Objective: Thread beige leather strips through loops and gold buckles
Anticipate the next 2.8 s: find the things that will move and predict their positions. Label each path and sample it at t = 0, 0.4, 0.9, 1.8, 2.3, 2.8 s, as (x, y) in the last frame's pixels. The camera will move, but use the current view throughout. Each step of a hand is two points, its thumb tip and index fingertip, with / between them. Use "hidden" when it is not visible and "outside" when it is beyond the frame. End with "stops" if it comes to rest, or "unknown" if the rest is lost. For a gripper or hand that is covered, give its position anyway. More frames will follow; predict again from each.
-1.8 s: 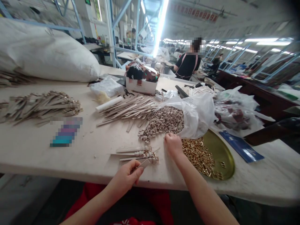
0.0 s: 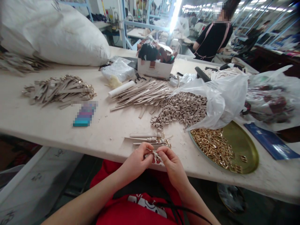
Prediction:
beige leather strip with gold buckle: (154, 155) (150, 163) (149, 166) (152, 177) (147, 187) (144, 191)
small beige leather loop: (155, 154) (153, 162) (152, 165) (153, 177) (150, 186) (150, 187)
left hand: (153, 155)/(154, 151) (153, 161)/(151, 161) (152, 170)/(149, 169) (154, 178)/(159, 176) (149, 187)/(155, 182) (149, 187)/(153, 182)
right hand: (160, 153)/(157, 154) (154, 164)/(155, 163) (155, 160)/(161, 161) (156, 172)/(156, 175) (153, 181)/(151, 183) (154, 182)/(152, 184)

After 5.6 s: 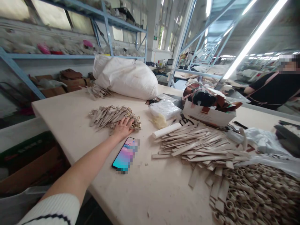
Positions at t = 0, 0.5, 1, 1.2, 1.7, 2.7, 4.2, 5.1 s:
bunch of buckled beige straps: (123, 124) (123, 117) (129, 124) stops
beige leather strip: hidden hidden (182, 150) (194, 167) outside outside outside outside
left hand: (134, 130)/(133, 119) (132, 123)/(130, 113) (186, 156)/(184, 151) (193, 178)/(191, 170) outside outside outside outside

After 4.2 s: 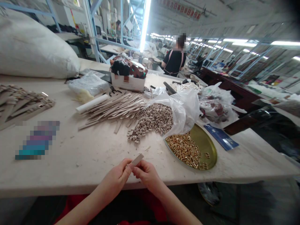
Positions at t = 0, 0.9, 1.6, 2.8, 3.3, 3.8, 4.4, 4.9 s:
beige leather strip: (131, 166) (129, 174) (119, 167) (126, 175) (127, 175) (127, 164) (128, 163) (128, 161)
small beige leather loop: (136, 166) (129, 174) (120, 163) hidden hidden hidden hidden hidden
gold buckle: hidden (167, 140) (130, 165) (128, 178) (120, 177) hidden hidden hidden
small beige leather loop: hidden hidden hidden hidden hidden (146, 131) (151, 135) (137, 153)
left hand: (133, 164)/(134, 168) (130, 175)/(130, 184) (129, 161)/(128, 164) (128, 176)/(126, 183) (131, 176)/(128, 174) (131, 162)/(127, 169) (132, 162)/(129, 168) (130, 161)/(129, 169)
right hand: (134, 166)/(135, 168) (171, 142)/(171, 143) (128, 167)/(129, 159) (132, 174)/(133, 178) (128, 179)/(130, 183) (147, 133)/(145, 132) (152, 138)/(149, 137) (139, 154)/(138, 154)

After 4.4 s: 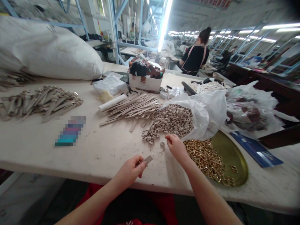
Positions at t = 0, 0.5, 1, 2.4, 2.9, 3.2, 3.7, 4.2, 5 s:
beige leather strip: (143, 163) (143, 162) (144, 168) (141, 183) (140, 189) (141, 190) (129, 218) outside (136, 216)
gold buckle: hidden hidden (138, 169) (151, 179) (155, 183) (153, 188) (155, 198) (158, 209) (152, 210)
small beige leather loop: (166, 137) (152, 154) (147, 166) (145, 181) (142, 189) (143, 190) (143, 204) (145, 216) (140, 212)
left hand: (147, 162)/(144, 168) (145, 162)/(143, 169) (143, 172)/(146, 165) (142, 187)/(138, 186) (143, 195)/(140, 190) (145, 194)/(142, 191) (144, 204)/(146, 201) (146, 216)/(144, 209) (144, 218)/outside
right hand: (167, 140)/(164, 139) (154, 155)/(153, 155) (147, 166)/(148, 168) (150, 177)/(151, 184) (145, 182)/(148, 183) (144, 187)/(144, 189) (147, 198)/(146, 201) (148, 210)/(147, 211) (144, 207)/(143, 209)

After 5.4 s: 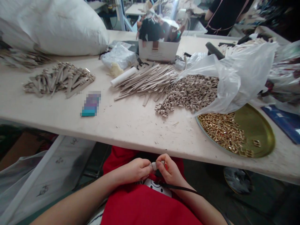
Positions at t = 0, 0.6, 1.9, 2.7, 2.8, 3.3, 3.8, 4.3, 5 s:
beige leather strip: (151, 167) (150, 172) (153, 127) stops
gold buckle: (165, 164) (162, 169) (169, 129) stops
small beige leather loop: (154, 166) (152, 170) (165, 129) stops
beige leather strip: hidden hidden (146, 96) (153, 157) (152, 156) (150, 147) (149, 144) (150, 152) (152, 139)
small beige leather loop: hidden hidden hidden hidden hidden (184, 105) (182, 108) (170, 132) (169, 130)
left hand: (157, 167)/(150, 177) (155, 171)/(148, 182) (147, 97)/(145, 98) (162, 149)/(166, 148) (163, 146)/(167, 143) (158, 138)/(163, 135) (158, 134)/(158, 138) (159, 145)/(160, 146) (153, 141)/(156, 145)
right hand: (158, 162)/(157, 164) (156, 167)/(154, 166) (170, 123)/(169, 127) (170, 126)/(172, 134) (172, 122)/(170, 131) (185, 107)/(184, 103) (186, 110)/(184, 110) (173, 130)/(174, 135) (170, 133)/(170, 130)

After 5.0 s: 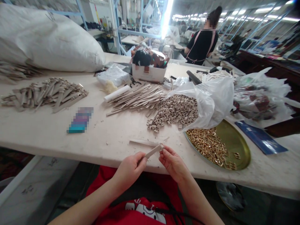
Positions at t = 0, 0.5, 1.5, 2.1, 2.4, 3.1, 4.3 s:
beige leather strip: (145, 157) (151, 148) (150, 157) (153, 153) (154, 150) (154, 159) (147, 151)
small beige leather loop: (162, 147) (165, 145) (163, 146) (154, 152) (154, 150) (154, 159) (147, 151)
left hand: (146, 160)/(149, 164) (152, 150)/(153, 153) (150, 159)/(152, 165) (153, 154)/(154, 155) (155, 151)/(156, 151) (154, 159)/(153, 164) (154, 153)/(152, 157)
right hand: (163, 150)/(162, 147) (163, 147)/(163, 139) (167, 147)/(163, 143) (154, 155)/(152, 150) (170, 148)/(166, 145) unknown

